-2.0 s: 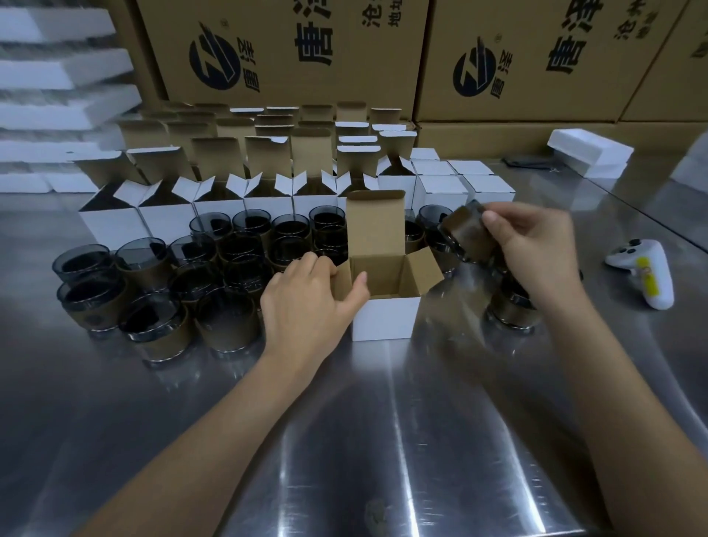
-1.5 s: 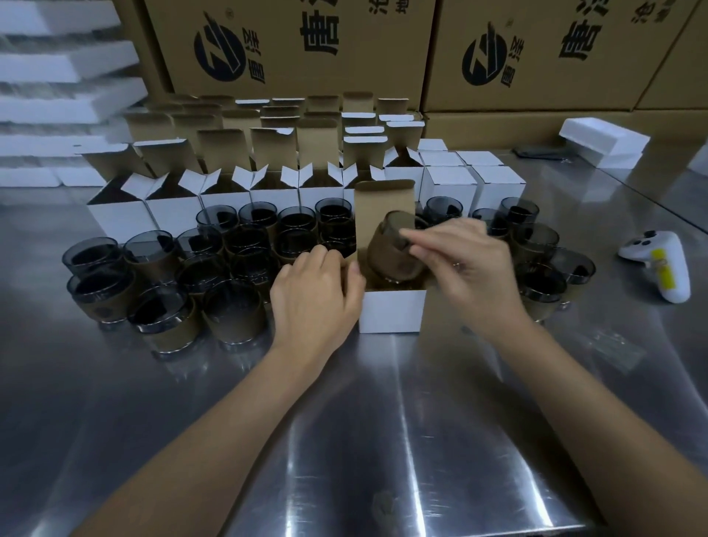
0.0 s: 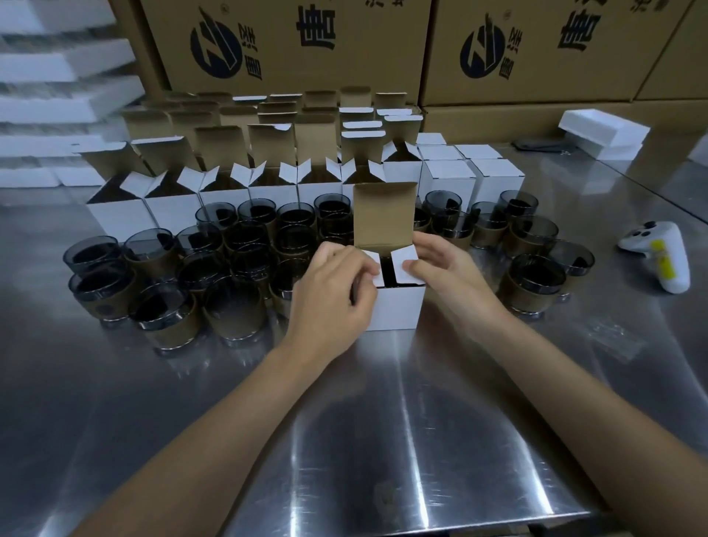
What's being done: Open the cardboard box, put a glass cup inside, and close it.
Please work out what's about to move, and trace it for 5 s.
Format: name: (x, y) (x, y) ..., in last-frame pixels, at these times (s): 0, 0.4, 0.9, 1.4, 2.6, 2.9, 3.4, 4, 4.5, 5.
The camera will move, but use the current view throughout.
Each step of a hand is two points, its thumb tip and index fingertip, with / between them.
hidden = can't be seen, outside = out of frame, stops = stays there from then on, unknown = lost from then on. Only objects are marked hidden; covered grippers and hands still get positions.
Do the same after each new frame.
white cardboard box: (391, 288) (390, 288) (392, 286) (388, 290) (439, 193) (416, 147) (411, 157) (405, 183) stops
white cardboard box: (402, 164) (402, 164) (402, 164) (402, 164) (402, 164) (402, 164) (402, 164) (402, 164) (402, 164) (401, 145)
left hand: (361, 271)/(371, 270) (373, 274)/(350, 233) (384, 286)/(379, 262) (375, 270)/(378, 263) (399, 267)/(403, 246) (407, 272)/(415, 260) (405, 270)/(415, 271) (403, 271)/(404, 288) stops
right hand: (404, 264)/(398, 234) (403, 262)/(404, 240) (399, 277)/(398, 254) (403, 271)/(382, 250) (444, 205)/(454, 158) (422, 179)/(429, 116) (422, 172)/(420, 116) (416, 187)/(407, 165) (436, 137)/(423, 137) (434, 125)/(422, 119)

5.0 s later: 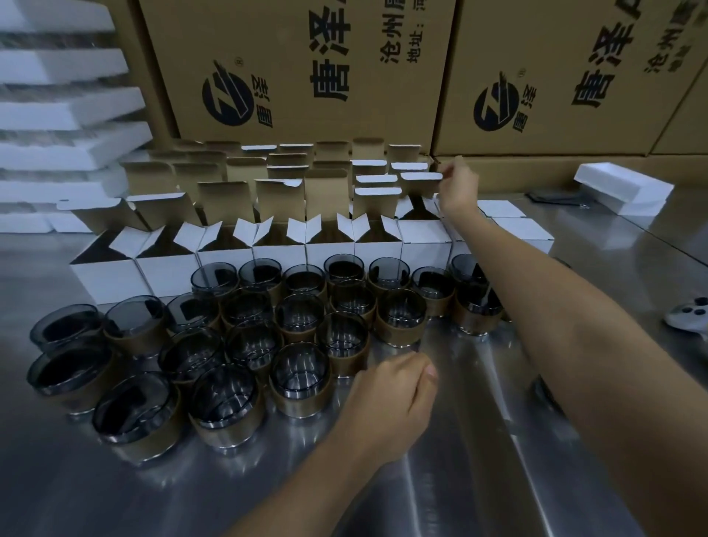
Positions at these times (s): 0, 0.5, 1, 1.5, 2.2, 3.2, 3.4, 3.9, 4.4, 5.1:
white cardboard box: (419, 204) (441, 133) (416, 346) (430, 419) (427, 413) (414, 388) (421, 393) (418, 404) (416, 400) (409, 405)
glass cup with brown sleeve: (477, 309) (477, 309) (477, 309) (477, 309) (477, 309) (477, 309) (477, 309) (486, 331) (487, 297) (406, 373)
left hand: (433, 365)/(429, 382) (427, 356)/(424, 376) (355, 363)/(364, 409) (412, 359)/(368, 406) (399, 359)/(378, 406) (378, 357)/(355, 347) (384, 360)/(358, 346) (357, 350)/(356, 356) (362, 354)/(360, 357) (354, 350)/(352, 341)
right hand: (453, 182)/(440, 175) (506, 83)/(511, 64) (498, 243)/(519, 238) (451, 308)/(457, 294) (413, 335)/(405, 306) (451, 334)/(441, 314) (489, 318)/(473, 296) (478, 323)/(472, 305) (506, 282)/(517, 267) (404, 382)/(405, 392)

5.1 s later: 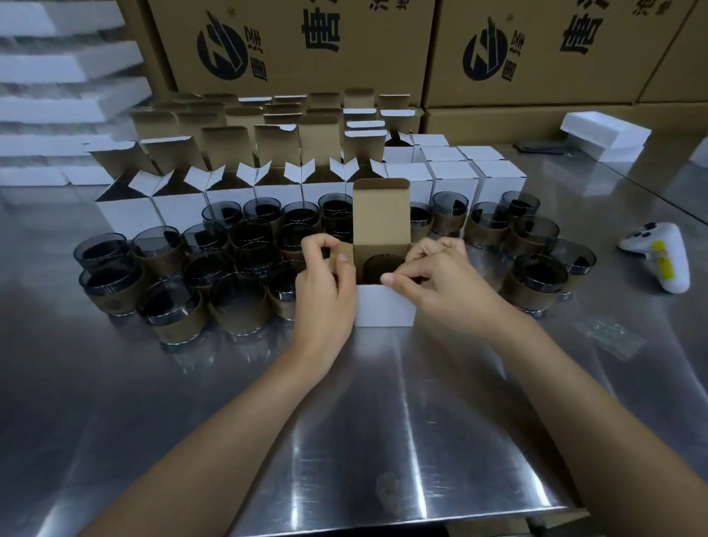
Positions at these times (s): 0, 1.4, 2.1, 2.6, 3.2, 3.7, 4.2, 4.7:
white cardboard box: (384, 288) (389, 286) (390, 287) (390, 286) (432, 185) (411, 130) (400, 141) (403, 154)
left hand: (342, 253)/(340, 244) (361, 263)/(344, 232) (370, 266)/(374, 250) (372, 276)/(373, 256) (404, 273)/(397, 271) (406, 277)/(402, 286) stops
right hand: (382, 276)/(384, 289) (408, 257)/(400, 227) (396, 270)/(393, 247) (402, 273)/(384, 255) (433, 202)/(458, 147) (421, 152)/(428, 103) (406, 155)/(397, 125) (423, 141)/(406, 141)

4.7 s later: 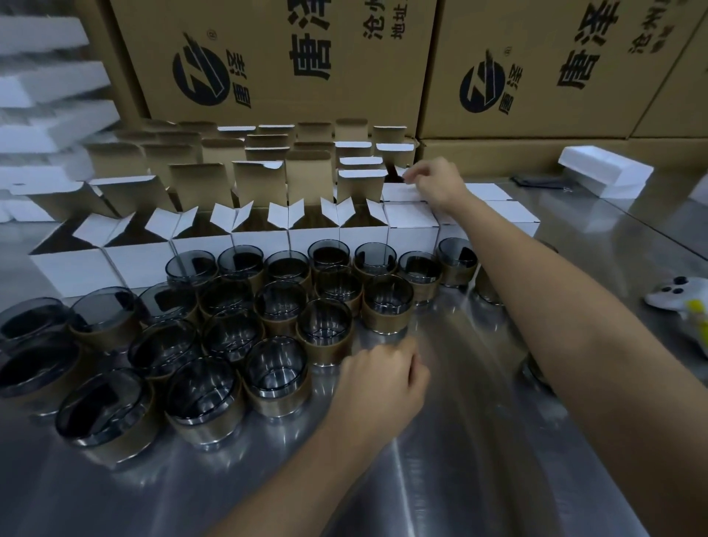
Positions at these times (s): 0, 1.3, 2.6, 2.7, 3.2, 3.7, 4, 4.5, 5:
white cardboard box: (396, 164) (459, 139) (403, 352) (399, 347) (398, 338) (398, 336) (398, 337) (399, 337) (404, 346)
glass cup with brown sleeve: (535, 373) (535, 373) (535, 373) (535, 373) (534, 355) (477, 348) (482, 346) (501, 329) (428, 314)
left hand: (418, 351)/(411, 360) (413, 340)/(412, 349) (361, 339)/(361, 328) (367, 337)/(356, 329) (404, 358)/(354, 315) (398, 358)/(350, 324) (398, 358)/(350, 323) (397, 358)/(350, 321) (404, 363)/(368, 309)
right hand: (426, 180)/(406, 179) (487, 70)/(486, 57) (450, 311)/(414, 278) (448, 312)/(415, 285) (499, 307)/(496, 308) (470, 355)/(443, 294) (488, 302)/(479, 274) (491, 336)/(485, 281) (401, 341)/(415, 270)

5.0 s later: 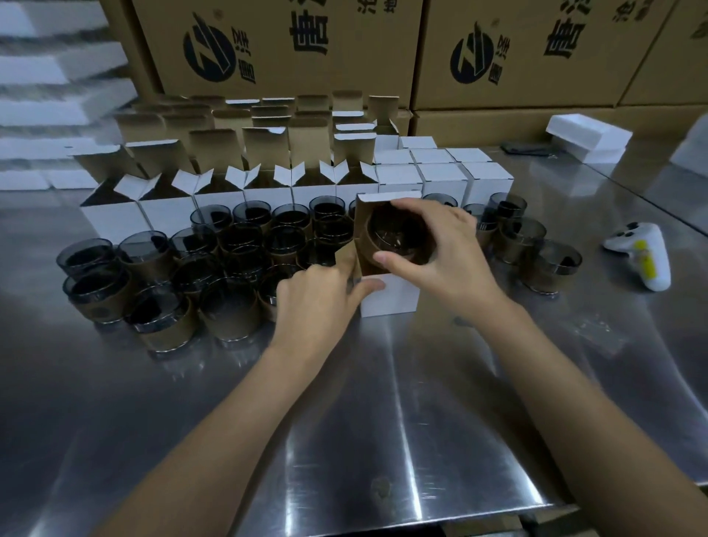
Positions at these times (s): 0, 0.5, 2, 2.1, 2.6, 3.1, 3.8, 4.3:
white cardboard box: (388, 278) (388, 277) (383, 271) (383, 271) (384, 274) (382, 277) (382, 280) (423, 247)
glass cup with brown sleeve: (398, 233) (382, 259) hidden hidden hidden hidden hidden hidden
left hand: (383, 276)/(356, 241) (381, 276)/(348, 241) (378, 259)/(353, 206) (372, 258)/(354, 210) (372, 276)/(364, 225) (369, 261)/(366, 246) (359, 267)/(365, 258) (374, 267)/(361, 235)
right hand: (377, 252)/(390, 201) (385, 261)/(384, 259) (392, 253)/(398, 215) (392, 256)/(393, 213) (405, 255)/(384, 236) (385, 258)/(375, 240) (388, 274)/(366, 260) (428, 254)/(431, 225)

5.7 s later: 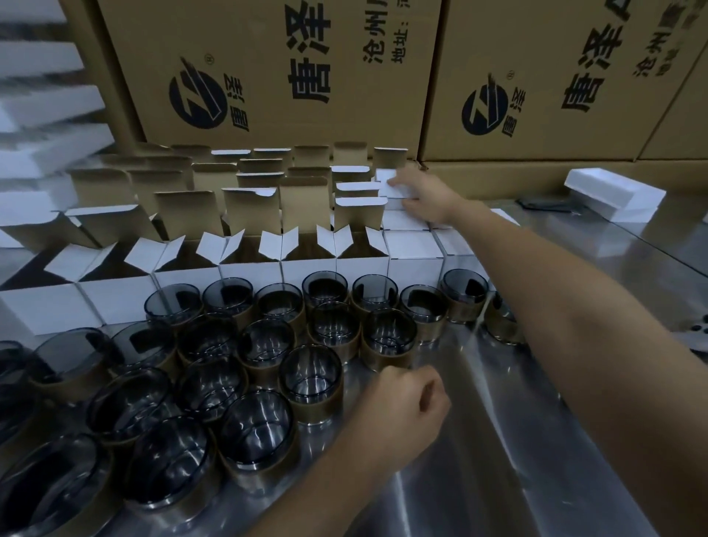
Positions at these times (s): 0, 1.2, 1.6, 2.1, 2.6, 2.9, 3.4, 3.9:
white cardboard box: (389, 164) (391, 175) (400, 157) (435, 238) (402, 429) (394, 443) (399, 424) (400, 414)
left hand: (438, 383)/(437, 399) (444, 360)/(429, 372) (441, 363)/(427, 372) (420, 377)/(420, 385) (377, 425)/(366, 461) (394, 432)/(342, 447) (339, 411)/(346, 359) (385, 429)/(344, 352)
right hand: (405, 201)/(392, 184) (387, 185)/(397, 187) (410, 159)/(426, 142) (530, 207)/(502, 252) (451, 375)/(445, 365) (451, 392)/(440, 347) (450, 375)/(454, 431) (562, 344)/(564, 314)

